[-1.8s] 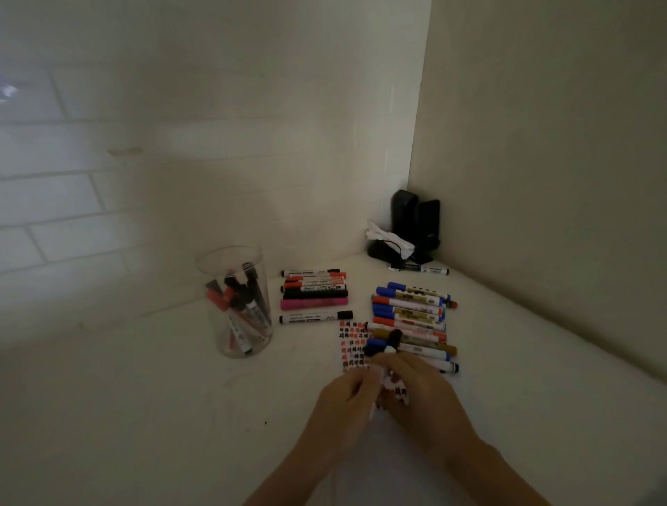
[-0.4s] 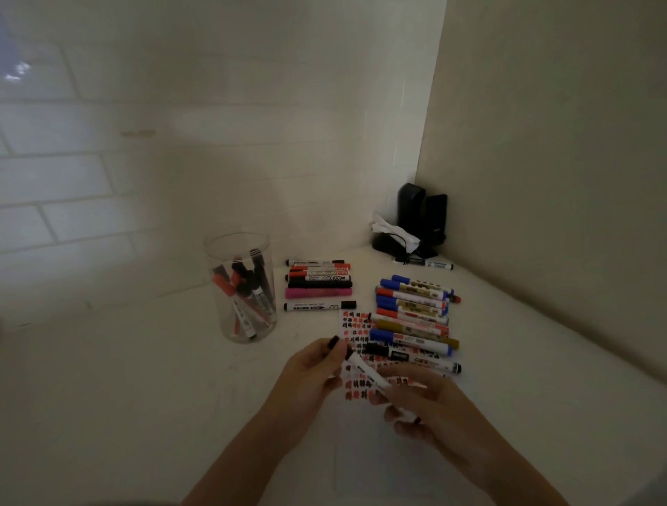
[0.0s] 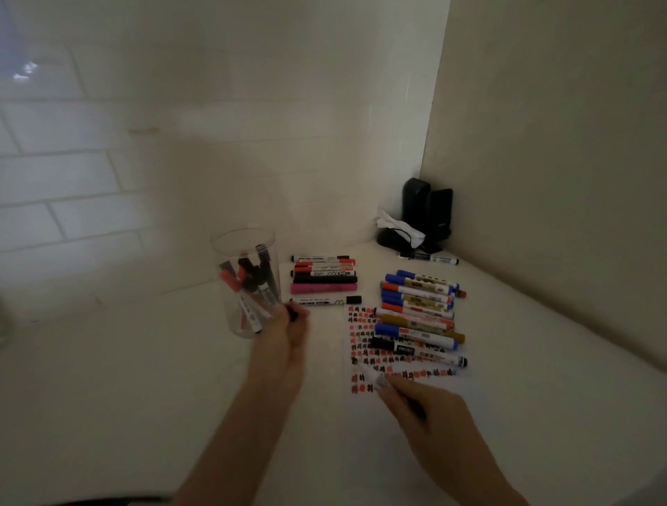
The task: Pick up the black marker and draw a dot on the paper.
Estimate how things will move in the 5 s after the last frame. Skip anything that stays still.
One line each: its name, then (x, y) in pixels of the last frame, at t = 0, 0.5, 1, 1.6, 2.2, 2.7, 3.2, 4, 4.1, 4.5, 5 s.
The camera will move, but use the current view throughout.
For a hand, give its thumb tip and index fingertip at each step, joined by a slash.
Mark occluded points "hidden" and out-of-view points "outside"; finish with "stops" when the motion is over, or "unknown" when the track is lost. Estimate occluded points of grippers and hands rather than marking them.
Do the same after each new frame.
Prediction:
white marker with black cap: (388, 388) (464, 328) (461, 347) (460, 352) (451, 349) (452, 349) (453, 347) (417, 338) (406, 334) (389, 337) (375, 331)
left hand: (301, 304)/(307, 300) (365, 353)/(365, 343) (360, 352)/(359, 344) (360, 352)/(357, 342) (361, 353)/(357, 344) (360, 353)/(357, 343) (360, 352)/(357, 342) (340, 344)/(340, 332) (336, 341)/(336, 330) (339, 341)/(340, 333) (331, 337)/(331, 328)
right hand: (378, 384)/(370, 373) (446, 353)/(436, 340) (427, 358)/(432, 361) (426, 364)/(432, 365) (422, 368)/(425, 373) (424, 368)/(428, 372) (422, 366)/(427, 371) (389, 331)/(388, 330) (381, 326)/(377, 330) (367, 330)/(365, 335) (349, 323)/(350, 331)

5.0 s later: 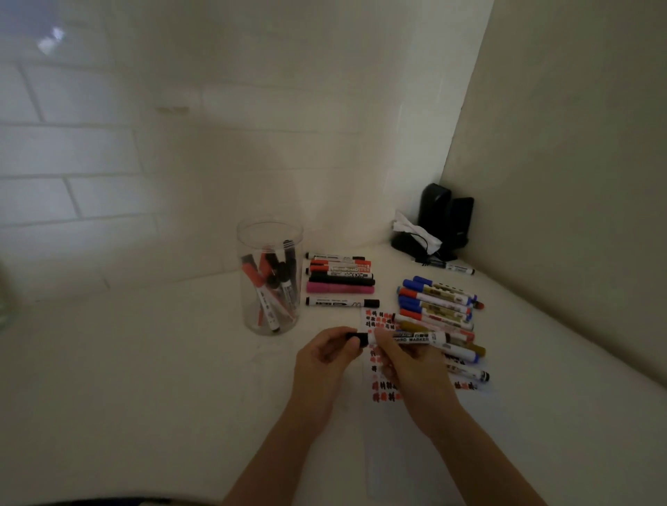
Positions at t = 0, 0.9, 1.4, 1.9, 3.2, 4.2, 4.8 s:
white marker with black cap: (402, 338) (243, 201) hidden hidden hidden hidden hidden
white marker with black cap: (343, 303) (343, 303) (343, 303) (343, 303) (474, 380) (425, 394) (471, 381)
left hand: (356, 341)/(356, 332) (218, 172)/(201, 163) (279, 214)/(273, 222) (336, 331)/(331, 346) (444, 384)/(442, 387) (393, 339)/(419, 349) (402, 347)/(402, 338)
right hand: (378, 328)/(376, 336) (352, 306)/(352, 308) (375, 316)/(374, 318) (358, 302)/(346, 281) (459, 370)/(447, 394) (425, 378)/(416, 421) (472, 376)/(458, 357)

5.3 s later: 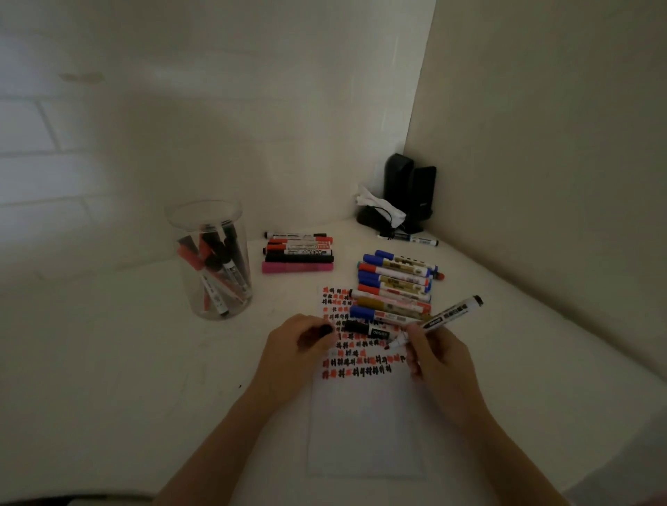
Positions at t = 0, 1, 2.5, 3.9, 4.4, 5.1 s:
white marker with black cap: (438, 320) (444, 331) (464, 328) (366, 309) (352, 311) (152, 188)
left hand: (335, 332)/(334, 323) (336, 334)/(334, 323) (324, 327)/(323, 315) (316, 324)/(318, 314) (294, 315)/(300, 305) (105, 156)/(72, 157)
right hand: (409, 325)/(403, 338) (403, 347)/(408, 351) (419, 336)/(421, 351) (338, 303)/(339, 319) (352, 300)/(347, 310) (266, 293)/(269, 283)

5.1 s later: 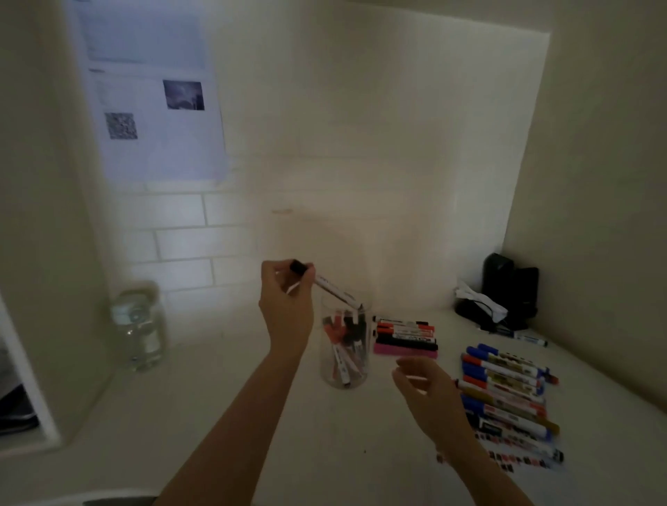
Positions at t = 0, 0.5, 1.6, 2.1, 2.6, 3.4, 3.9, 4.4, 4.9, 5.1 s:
white marker with black cap: (327, 286) (354, 319) (352, 330) stops
all-black marker: (406, 343) (406, 343) (404, 345) (499, 413) (528, 448) (578, 448) (566, 447) (556, 442) stops
left hand: (311, 268)/(296, 269) (363, 287)/(352, 291) (396, 388)/(398, 389) (418, 387)/(423, 388) (493, 446)/(494, 436) (467, 433)/(469, 424) (453, 429)/(455, 414) stops
right hand: (394, 369)/(396, 362) (423, 372)/(420, 368) (415, 346)/(419, 333) (517, 397)/(506, 405) (503, 425)/(492, 444) (547, 431)/(534, 437) (530, 440)/(532, 449) (526, 445)/(529, 450) stops

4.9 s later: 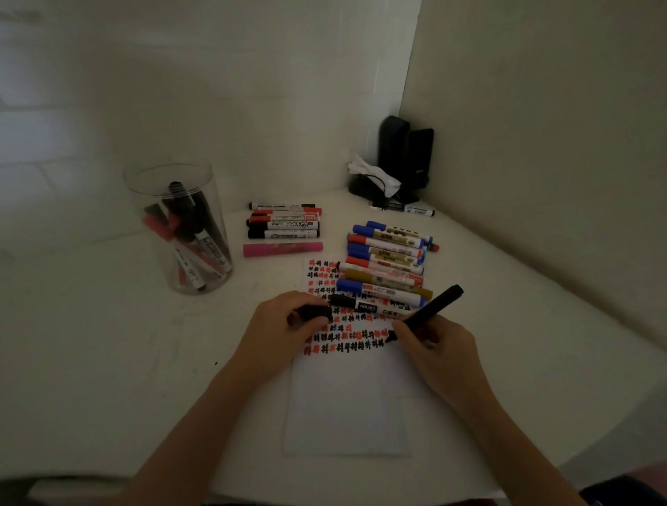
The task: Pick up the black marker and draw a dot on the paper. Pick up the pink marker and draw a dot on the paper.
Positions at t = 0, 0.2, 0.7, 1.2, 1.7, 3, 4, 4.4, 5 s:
all-black marker: (427, 311) (430, 311) (429, 312) (431, 306) (367, 295) (345, 293) (384, 267) stops
pink marker: (283, 248) (283, 248) (283, 248) (283, 248) (283, 248) (283, 248) (285, 252) (373, 286) (373, 311)
left hand: (326, 317)/(327, 301) (325, 317)/(327, 301) (325, 317)/(327, 299) (322, 314)/(320, 301) (313, 303)/(313, 294) (304, 298)/(309, 287) (276, 252)/(275, 236) (355, 297)/(368, 281) (358, 328)/(363, 313)
right hand: (395, 321)/(400, 324) (397, 321)/(403, 324) (397, 319)/(402, 327) (399, 307)/(404, 305) (349, 287)/(342, 293) (358, 294)/(356, 267) (362, 316)/(358, 312) (371, 288)/(364, 289) (350, 303)/(351, 321)

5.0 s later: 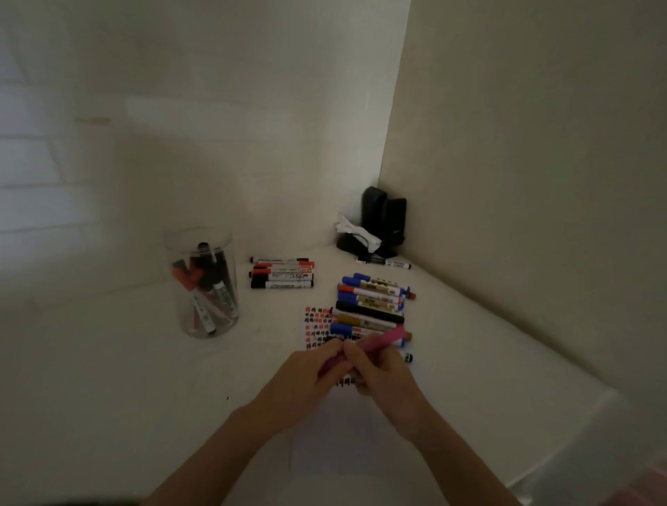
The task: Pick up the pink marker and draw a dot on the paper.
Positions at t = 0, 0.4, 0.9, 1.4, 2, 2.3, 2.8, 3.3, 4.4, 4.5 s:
pink marker: (363, 348) (436, 323) (413, 347) (412, 351) (413, 351) (415, 353) (427, 345) (361, 333) (334, 343) (335, 354)
left hand: (352, 361)/(354, 350) (318, 356)/(313, 349) (338, 383)/(327, 356) (337, 385)/(326, 358) (338, 385)/(326, 359) (336, 382)/(325, 360) (304, 350)/(296, 331) (299, 340)/(304, 332) (301, 353)/(302, 335) (303, 357)/(306, 340)
right hand: (344, 341)/(345, 357) (414, 316)/(406, 324) (381, 350)/(386, 356) (380, 356)/(387, 364) (379, 357)/(387, 365) (383, 356)/(390, 365) (402, 329)/(393, 339) (341, 329)/(341, 331) (345, 335)/(340, 337) (341, 350)/(340, 348)

